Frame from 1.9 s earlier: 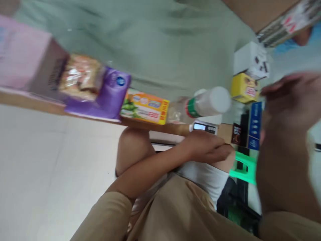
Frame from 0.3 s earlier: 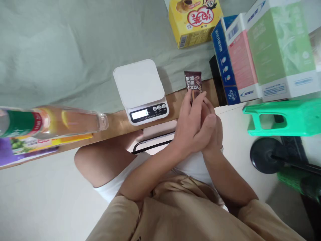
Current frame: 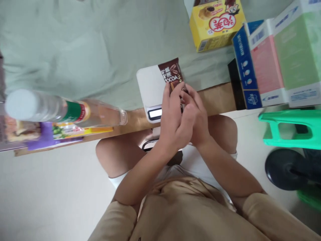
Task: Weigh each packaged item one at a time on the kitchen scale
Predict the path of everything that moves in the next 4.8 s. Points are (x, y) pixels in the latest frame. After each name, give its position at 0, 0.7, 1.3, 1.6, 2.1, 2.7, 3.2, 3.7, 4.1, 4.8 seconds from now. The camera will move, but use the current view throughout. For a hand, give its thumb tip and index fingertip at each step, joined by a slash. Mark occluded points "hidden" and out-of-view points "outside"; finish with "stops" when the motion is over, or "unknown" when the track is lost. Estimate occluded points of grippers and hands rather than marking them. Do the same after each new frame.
brown cocoa snack packet: (172, 77) (153, 88) (153, 88) (153, 88) (153, 88) (155, 90) (99, 74) (26, 53) (46, 116) (43, 124)
left hand: (187, 108)/(187, 84) (131, 120)/(139, 112) (138, 116)/(143, 127) (135, 111)/(147, 110) (146, 109)/(152, 96) (158, 124)/(162, 103) (171, 148)/(177, 125) (182, 157)/(179, 153) (169, 171)/(166, 162) (174, 162)/(169, 158)
right hand: (175, 110)/(174, 92) (200, 104)/(197, 99) (195, 102)/(193, 100) (177, 111)/(179, 97) (172, 113)/(168, 93) (169, 111)/(166, 97) unknown

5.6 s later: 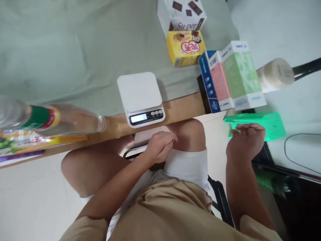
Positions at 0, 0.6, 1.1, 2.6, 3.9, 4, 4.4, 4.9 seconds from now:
green and white toothpaste box: (242, 75) (242, 71) (224, 67) (134, 87) (134, 87) (134, 87) (134, 88) (119, 94)
left hand: (172, 140)/(177, 145) (272, 116)/(251, 93) (231, 146)/(213, 100) (122, 128)/(128, 115) (131, 133)/(132, 110) (131, 133)/(131, 109) (142, 139)/(133, 110) (152, 149)/(145, 116)
right hand: (244, 130)/(250, 126) (260, 106)/(261, 87) (218, 124)/(210, 104) (179, 108)/(172, 109) (167, 112)/(164, 112) (166, 113)/(163, 112) (148, 115)/(149, 99) unknown

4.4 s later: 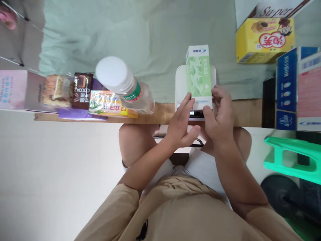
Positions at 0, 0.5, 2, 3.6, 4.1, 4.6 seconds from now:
green and white toothpaste box: (199, 77) (187, 80) (136, 81) stops
pink and white toothpaste box: (310, 92) (310, 92) hidden outside (245, 82) (203, 77)
left hand: (196, 131)/(196, 99) (208, 144)/(208, 109) (213, 154)/(206, 145) outside (249, 148)/(246, 104) (213, 124)/(202, 98)

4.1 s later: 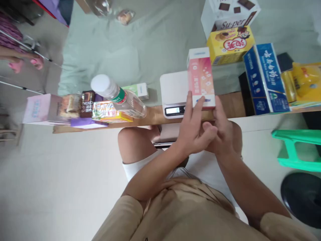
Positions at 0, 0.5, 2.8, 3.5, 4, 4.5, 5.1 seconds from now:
pink and white toothpaste box: (202, 78) (175, 80) (156, 78) (134, 84) (124, 87) stops
left hand: (214, 129)/(206, 94) (188, 116)/(180, 97) (191, 136)/(182, 97) (198, 139)/(201, 130) (197, 140)/(199, 125) (182, 126)/(189, 125) (267, 115)/(253, 96)
right hand: (203, 123)/(213, 96) (178, 116)/(183, 93) (174, 99)/(184, 79) unknown

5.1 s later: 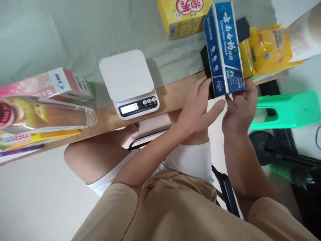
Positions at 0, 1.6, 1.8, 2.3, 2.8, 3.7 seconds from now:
blue Yunnan Baiyao toothpaste box: (224, 49) (106, 64) (106, 64) (100, 60) stops
right hand: (231, 100)/(243, 81) (153, 91)/(146, 69) (153, 82)/(150, 73) (143, 104)/(138, 99) (163, 91)/(155, 90) (140, 113)/(133, 96)

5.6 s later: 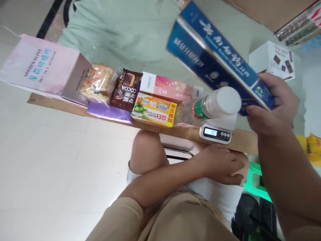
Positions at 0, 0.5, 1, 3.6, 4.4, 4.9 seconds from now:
left hand: (243, 175)/(236, 165) (241, 174)/(231, 166) (238, 172)/(230, 167) (236, 143)/(232, 116) (224, 138)/(226, 114) (223, 143)/(222, 115)

